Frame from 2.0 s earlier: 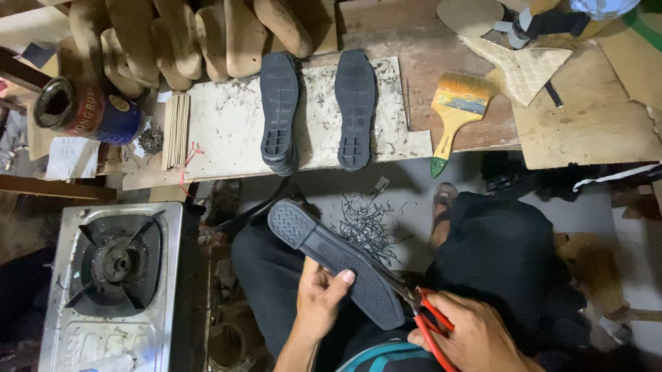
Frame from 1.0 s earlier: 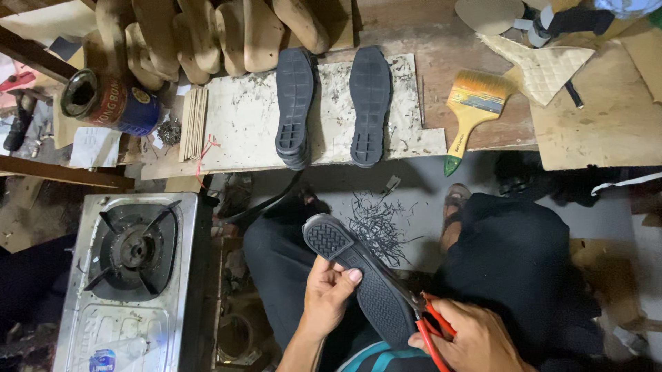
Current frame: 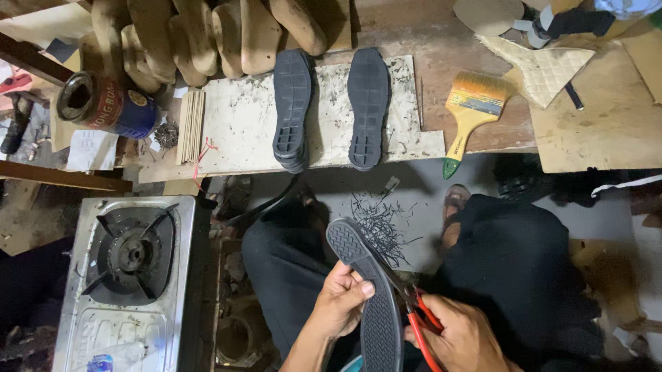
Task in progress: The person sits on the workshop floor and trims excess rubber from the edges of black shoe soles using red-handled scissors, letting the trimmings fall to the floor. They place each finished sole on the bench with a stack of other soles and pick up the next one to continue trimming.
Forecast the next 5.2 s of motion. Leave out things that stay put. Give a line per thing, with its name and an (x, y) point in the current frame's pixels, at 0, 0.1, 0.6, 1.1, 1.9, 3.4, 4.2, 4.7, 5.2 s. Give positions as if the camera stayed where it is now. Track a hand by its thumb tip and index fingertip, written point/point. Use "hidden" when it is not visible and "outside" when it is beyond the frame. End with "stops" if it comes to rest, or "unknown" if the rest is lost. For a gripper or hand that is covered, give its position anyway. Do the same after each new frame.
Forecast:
red-handled scissors: (410, 299) (410, 298) (419, 306) (408, 281) (408, 280) (449, 304) (445, 274) (410, 265) (430, 267)
black rubber shoe sole: (375, 288) (375, 288) (381, 281) (373, 269) (377, 275) (350, 275) (337, 277) (368, 294) (359, 295)
left hand: (371, 287)/(373, 256) (371, 288)/(372, 254) (375, 275)/(375, 242) (353, 258)/(352, 233) (365, 269)/(366, 246) (355, 287)/(369, 261) (316, 248)/(346, 207) (344, 251)/(385, 276) (333, 240)/(380, 272)
right hand: (404, 330)/(414, 298) (406, 327)/(412, 298) (414, 340)/(414, 328) (401, 312)/(414, 277) (397, 315)/(414, 270) (461, 343)/(464, 313) (434, 307)/(449, 275) (411, 292)/(426, 257) (432, 295)/(440, 262)

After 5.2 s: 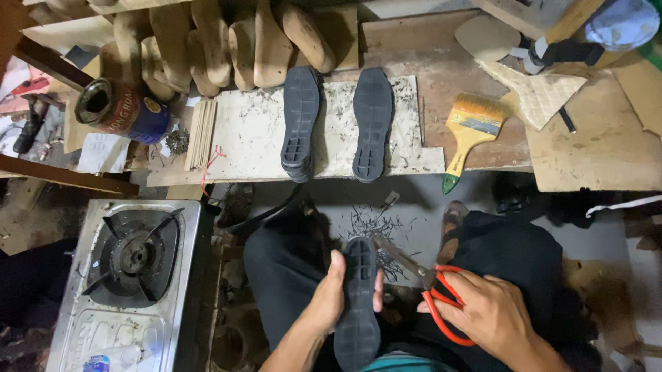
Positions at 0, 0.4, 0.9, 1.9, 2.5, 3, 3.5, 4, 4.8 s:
red-handled scissors: (428, 278) (449, 280) (445, 287) (439, 285) (436, 305) (419, 311) (432, 315) (422, 315) (429, 319)
black rubber shoe sole: (359, 302) (275, 129) (299, 119) (299, 110) stops
black rubber shoe sole: (372, 124) (372, 124) (372, 124) (381, 128) (351, 226) (337, 241) (345, 251) (355, 251) (369, 262)
left hand: (335, 247)/(379, 281) (259, 171)/(204, 151) (303, 161)/(288, 144) (345, 190)/(364, 174) (363, 252)/(362, 232) (350, 266)/(348, 243) (344, 266)/(347, 239) (361, 273)/(360, 253) (371, 271)/(373, 254)
right hand: (430, 306)/(438, 274) (442, 303)/(461, 273) (443, 306)/(460, 280) (438, 304)/(454, 276) (432, 337)/(437, 315) (412, 346)/(417, 305) (427, 345)/(433, 330) (415, 342)/(425, 327) (425, 345)/(422, 324)

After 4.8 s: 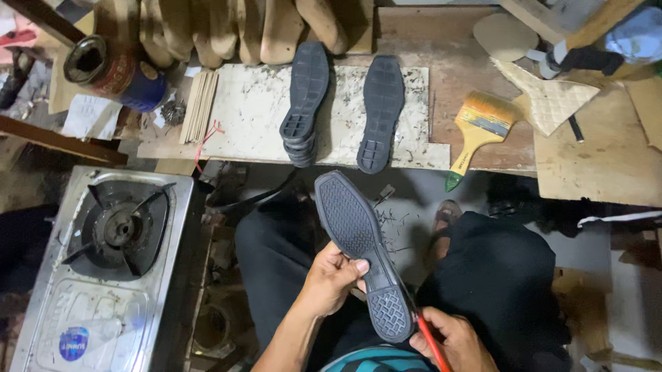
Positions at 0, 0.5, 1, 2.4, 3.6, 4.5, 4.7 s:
red-handled scissors: (417, 314) (418, 311) (423, 306) (414, 290) (414, 298) stops
black rubber shoe sole: (365, 254) (370, 255) (377, 263) (381, 275) (365, 264) (371, 268) (363, 263)
left hand: (366, 263)/(369, 246) (375, 266)/(379, 245) (363, 257)/(369, 236) (368, 264)/(379, 247) (346, 249)/(359, 231) (356, 259)/(368, 240) (346, 253)/(358, 240)
right hand: (411, 339)/(409, 319) (410, 327)/(406, 324) (425, 321)/(411, 324) (406, 316)/(415, 297) (402, 326)/(412, 300) (400, 324)/(413, 295) (410, 322)/(412, 304)

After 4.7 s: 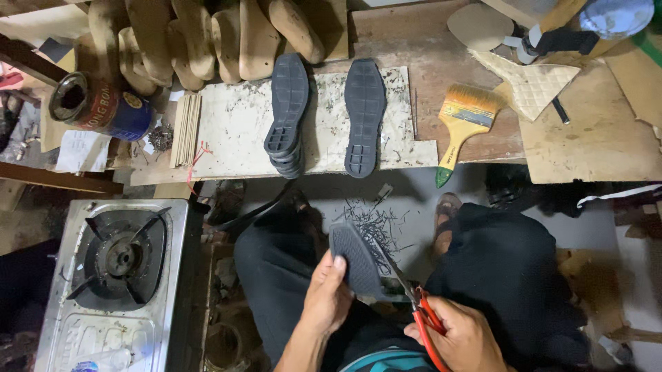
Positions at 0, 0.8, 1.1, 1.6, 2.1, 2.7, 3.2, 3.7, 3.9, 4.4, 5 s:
red-handled scissors: (416, 298) (427, 310) (431, 317) (420, 275) (461, 254) (416, 321) (400, 303) (399, 292) (398, 292) (409, 312) (412, 316)
black rubber shoe sole: (362, 269) (351, 287) (351, 290) (394, 317) (407, 285) (299, 240) (322, 256) (324, 259) (325, 262) (318, 265) (317, 269)
left hand: (343, 261)/(355, 246) (343, 282)/(352, 274) (343, 285)/(351, 280) (391, 313)/(400, 293) (392, 350)/(403, 341) (313, 253)/(309, 234) (330, 269)/(327, 250) (334, 272)/(331, 252) (335, 275)/(331, 254) (331, 280)/(329, 262) (333, 287)/(332, 267)
right hand: (415, 323)/(416, 305) (422, 347)/(429, 304) (428, 353)/(436, 322) (412, 314)/(416, 306) (429, 281)/(433, 272) (420, 340)/(407, 335) (393, 335)/(406, 316) (390, 329)/(403, 294) (388, 330)/(405, 294) (404, 347)/(413, 293) (409, 353)/(418, 302)

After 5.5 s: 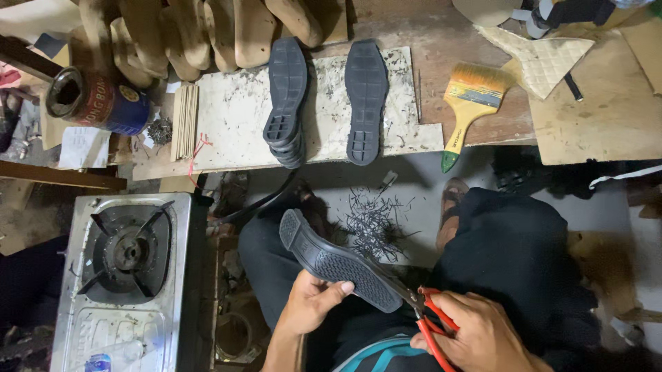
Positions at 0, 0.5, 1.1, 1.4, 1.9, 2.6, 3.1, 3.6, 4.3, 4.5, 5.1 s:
red-handled scissors: (417, 303) (416, 301) (417, 296) (414, 301) (418, 309) (406, 303) (403, 303) (405, 305) (400, 292) (407, 292) (400, 280)
black rubber shoe sole: (333, 263) (331, 254) (330, 255) (336, 259) (331, 252) (340, 263) (347, 266) (351, 276) (363, 282) (349, 271) (369, 283)
left hand: (348, 288)/(351, 271) (335, 259)/(328, 232) (339, 264)/(329, 234) (346, 268)/(337, 237) (337, 263)/(337, 241) (350, 270)/(344, 245) (352, 276)/(347, 244) (343, 263)/(341, 241) (360, 278)/(354, 240) (339, 259)/(335, 224) (369, 277)/(369, 238)
right hand: (415, 340)/(422, 288) (413, 335)/(420, 289) (415, 331)/(423, 288) (412, 336)/(418, 290) (414, 341)/(420, 316) (402, 332)/(407, 293) (398, 334)/(409, 315) (402, 334)/(404, 315) (396, 324)/(404, 306) (404, 321)/(408, 304) (394, 311)/(404, 287)

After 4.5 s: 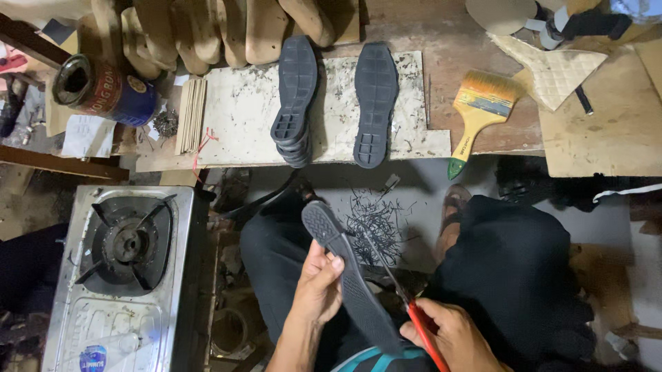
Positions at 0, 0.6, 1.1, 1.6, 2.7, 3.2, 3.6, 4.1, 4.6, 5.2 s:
red-handled scissors: (407, 298) (401, 285) (412, 280) (402, 270) (437, 301) (430, 284) (415, 268) (433, 271) (438, 276) (447, 283)
black rubber shoe sole: (351, 274) (370, 287) (349, 245) (371, 264) (359, 273) (351, 287) (372, 288) (363, 294) (361, 299) (350, 316)
left hand: (341, 261)/(338, 226) (370, 281)/(371, 242) (330, 239)/(337, 224) (359, 261)/(363, 243) (356, 276)/(366, 253) (326, 235)/(365, 221) (343, 244)/(388, 260) (349, 245)/(386, 270) (353, 247)/(385, 276) (358, 264)/(377, 302)
right hand: (403, 327)/(407, 310) (394, 316)/(405, 293) (403, 311)/(411, 292) (389, 304)/(411, 270) (431, 335)/(442, 296) (419, 313)/(435, 279) (412, 295)/(432, 263) (437, 300)/(441, 267) (447, 314)/(446, 292) (455, 316)/(464, 268)

